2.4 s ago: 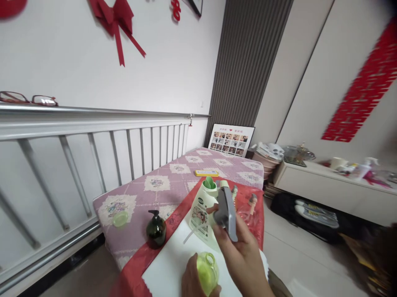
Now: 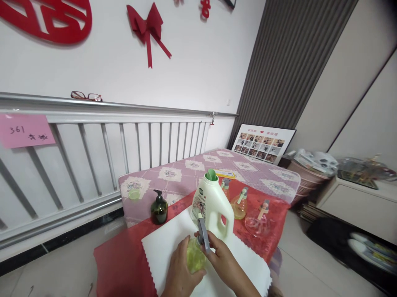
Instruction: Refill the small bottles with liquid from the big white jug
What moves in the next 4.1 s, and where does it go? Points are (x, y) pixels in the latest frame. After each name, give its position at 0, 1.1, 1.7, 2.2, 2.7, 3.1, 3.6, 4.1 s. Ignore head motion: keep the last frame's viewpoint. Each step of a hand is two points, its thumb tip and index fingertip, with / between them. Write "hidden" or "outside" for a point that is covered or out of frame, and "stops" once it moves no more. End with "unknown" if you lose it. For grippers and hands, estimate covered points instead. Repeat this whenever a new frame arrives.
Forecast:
left hand: (198, 271)/(187, 237) (189, 260)/(184, 235) (205, 248)/(196, 241) (202, 251)/(199, 237) (203, 249)/(201, 237) (202, 249)/(205, 233) (200, 246)/(196, 236) (198, 246)/(198, 235)
right hand: (199, 243)/(194, 236) (198, 250)/(198, 243) (198, 244)/(202, 246) (196, 253)/(198, 241) (195, 255)/(197, 238) (193, 257)/(196, 239) (194, 256)/(197, 239) (192, 260)/(196, 241)

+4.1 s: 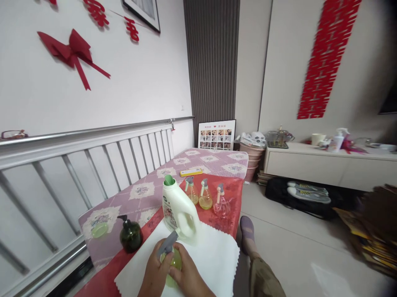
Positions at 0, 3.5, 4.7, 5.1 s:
grey and green trigger spray head: (168, 244) (212, 212) (191, 193) (189, 192)
clear yellow-green small bottle: (173, 266) (207, 226) (191, 207) (190, 207)
right hand: (166, 268)/(168, 247) (205, 233)/(210, 212) (188, 211)/(195, 197) (200, 245)/(207, 228)

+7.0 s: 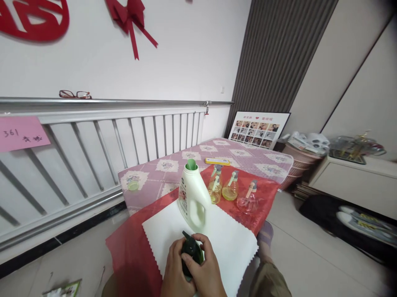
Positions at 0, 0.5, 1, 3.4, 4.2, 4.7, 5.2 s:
dark green round bottle: (192, 261) (192, 258) (193, 259) hidden (181, 226) stops
big white detergent jug: (194, 197) (194, 197) (194, 197) (195, 200) (197, 200) (229, 216) (246, 227)
right hand: (187, 254)/(191, 238) (188, 251)/(196, 228) (188, 252)/(197, 228) (203, 211)/(205, 202) (202, 199)/(203, 192) (229, 196)/(231, 196) (230, 204)/(237, 208)

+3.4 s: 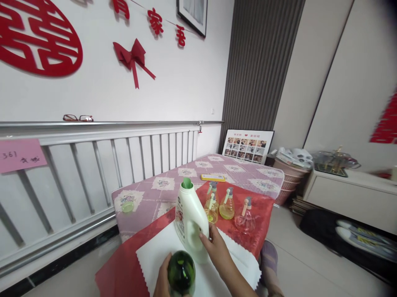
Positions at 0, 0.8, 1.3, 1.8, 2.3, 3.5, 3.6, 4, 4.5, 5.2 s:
big white detergent jug: (191, 220) (193, 220) (222, 235) (238, 246) (232, 248) (227, 246) (227, 246) (226, 244) (226, 243) (224, 241)
right hand: (200, 232)/(201, 222) (197, 218)/(198, 211) (221, 214)/(224, 213) (223, 222)/(230, 226) (214, 226)/(223, 229) (205, 224)/(216, 224) (204, 224)/(216, 223) (203, 222)/(215, 221) (203, 221)/(214, 220) (202, 220)/(213, 219)

